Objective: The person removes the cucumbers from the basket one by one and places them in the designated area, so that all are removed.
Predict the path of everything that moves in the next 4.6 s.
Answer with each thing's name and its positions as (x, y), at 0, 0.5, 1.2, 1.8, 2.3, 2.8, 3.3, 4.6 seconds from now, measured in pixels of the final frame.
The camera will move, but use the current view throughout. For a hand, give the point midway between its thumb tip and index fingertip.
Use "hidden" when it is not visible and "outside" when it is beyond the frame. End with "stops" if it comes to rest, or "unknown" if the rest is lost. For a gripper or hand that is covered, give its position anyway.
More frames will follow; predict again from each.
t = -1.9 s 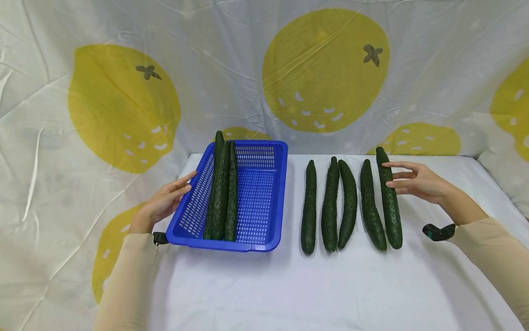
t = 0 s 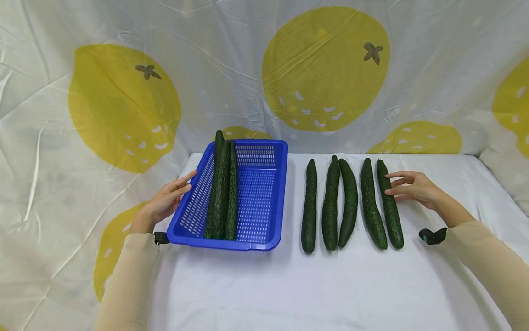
right hand: (381, 184) (383, 185) (387, 181) (379, 162) (353, 154) (323, 146) (293, 144) (230, 157)

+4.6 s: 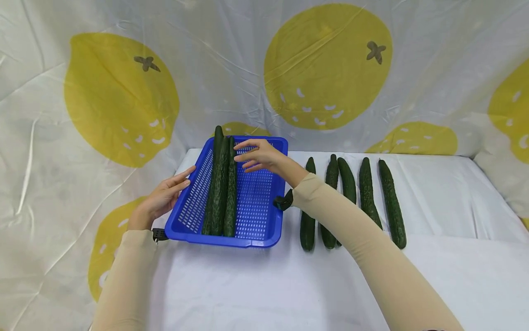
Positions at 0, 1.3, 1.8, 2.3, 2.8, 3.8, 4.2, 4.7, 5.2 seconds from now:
thick dark green cucumber: (219, 187) (219, 187) (219, 187) (220, 187) (222, 182) (239, 171) (257, 166) (281, 169) (302, 172)
right hand: (230, 153) (209, 166) (208, 167) (209, 169) (213, 161) (234, 143) (252, 139) (275, 141) (297, 144)

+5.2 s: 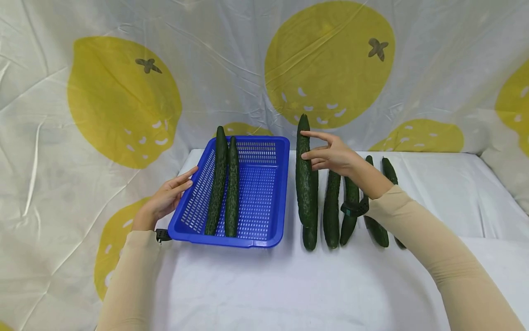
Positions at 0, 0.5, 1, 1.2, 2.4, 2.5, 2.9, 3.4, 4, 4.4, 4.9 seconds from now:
thick dark green cucumber: (303, 172) (327, 174) (351, 175) (361, 176) (404, 188) (406, 189) (413, 192) (419, 197) (417, 199) stops
right hand: (298, 143) (322, 145) (345, 147) (355, 148) (398, 162) (401, 163) (408, 167) (413, 172) (409, 176) (407, 177) (405, 177)

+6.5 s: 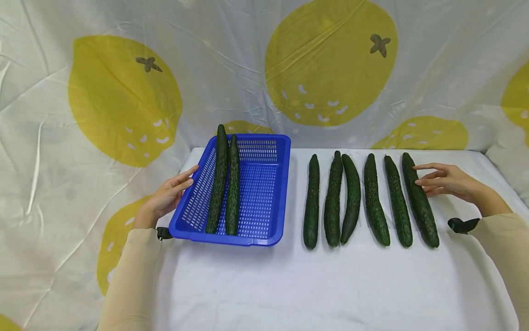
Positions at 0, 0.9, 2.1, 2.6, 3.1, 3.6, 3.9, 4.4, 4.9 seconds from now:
right hand: (412, 175) (394, 160) (317, 138) (289, 141) (266, 143) (244, 150) (231, 157) (225, 158) (223, 163)

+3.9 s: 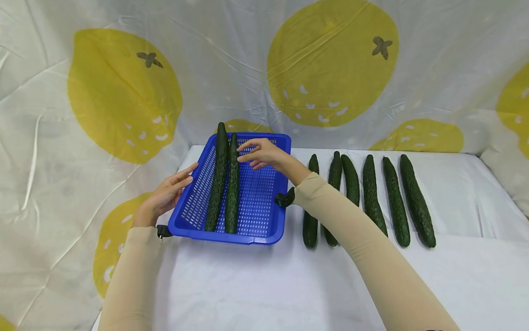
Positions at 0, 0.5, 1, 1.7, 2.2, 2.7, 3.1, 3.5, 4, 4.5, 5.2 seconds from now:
long tapered green cucumber: (232, 184) (232, 184) (232, 184) (234, 184) (234, 184) (235, 183) (234, 180) (237, 179) (240, 172) (247, 166) (279, 161)
right hand: (232, 155) (226, 156) (224, 161) (222, 170) (222, 172) (223, 170) (224, 167) (228, 163) (232, 154) (240, 146) (275, 138)

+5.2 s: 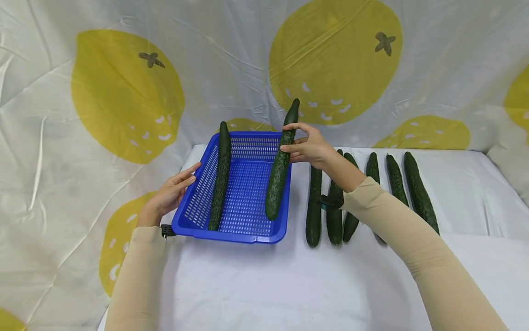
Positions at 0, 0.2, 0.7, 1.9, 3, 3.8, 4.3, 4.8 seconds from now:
long tapered green cucumber: (281, 160) (289, 160) (312, 165) (359, 176) (399, 184) (420, 191) (435, 194) (445, 197)
right hand: (277, 137) (285, 137) (308, 141) (355, 154) (393, 161) (411, 168) (425, 168) (436, 171)

